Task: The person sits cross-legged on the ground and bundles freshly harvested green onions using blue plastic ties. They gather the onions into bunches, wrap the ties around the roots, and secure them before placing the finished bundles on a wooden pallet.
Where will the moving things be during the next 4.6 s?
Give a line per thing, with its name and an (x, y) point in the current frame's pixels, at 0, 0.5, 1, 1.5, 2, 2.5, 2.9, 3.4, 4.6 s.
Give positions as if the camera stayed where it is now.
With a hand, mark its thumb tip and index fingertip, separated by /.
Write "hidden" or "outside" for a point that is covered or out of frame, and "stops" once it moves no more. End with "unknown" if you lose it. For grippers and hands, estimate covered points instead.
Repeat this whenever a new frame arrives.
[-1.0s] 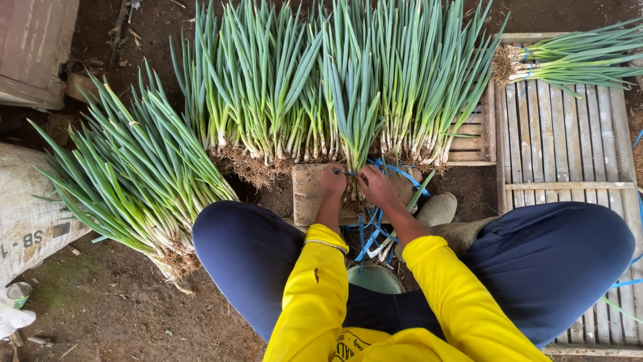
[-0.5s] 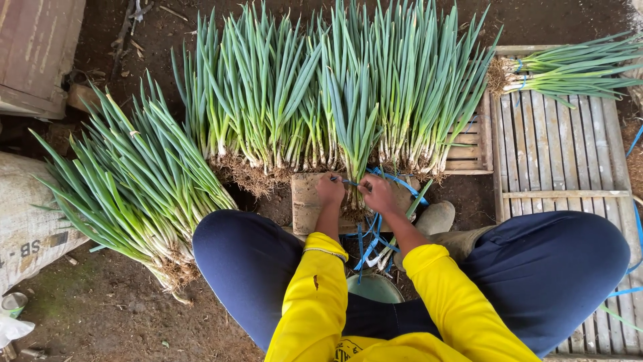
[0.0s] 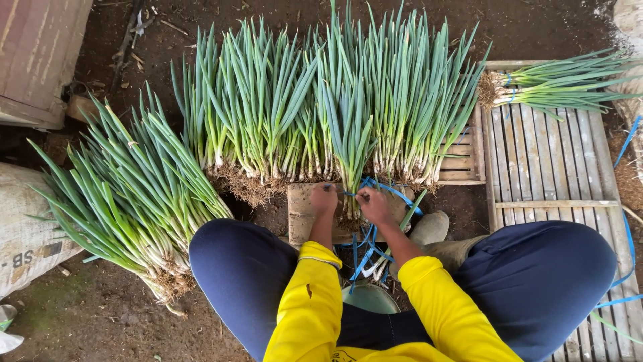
green onion bunch with blue tie: (350, 139) (349, 136) (350, 136) (349, 134) (340, 121) (341, 124) (338, 126) (338, 126) (387, 135)
left hand: (332, 184)/(330, 187) (317, 138)/(319, 126) (346, 168)/(327, 167) (374, 169)/(338, 163) (361, 168)/(338, 163) (353, 169)/(347, 164) (362, 163)/(340, 167) (355, 165)/(349, 167) (403, 186)/(359, 174)
right hand: (355, 195)/(358, 197) (339, 210)/(360, 194) (339, 203)/(362, 189) (337, 223)/(359, 199) (395, 180)/(401, 187) (395, 186)/(391, 180) (380, 199)/(381, 191) (382, 197)/(384, 195) (415, 160)/(417, 144)

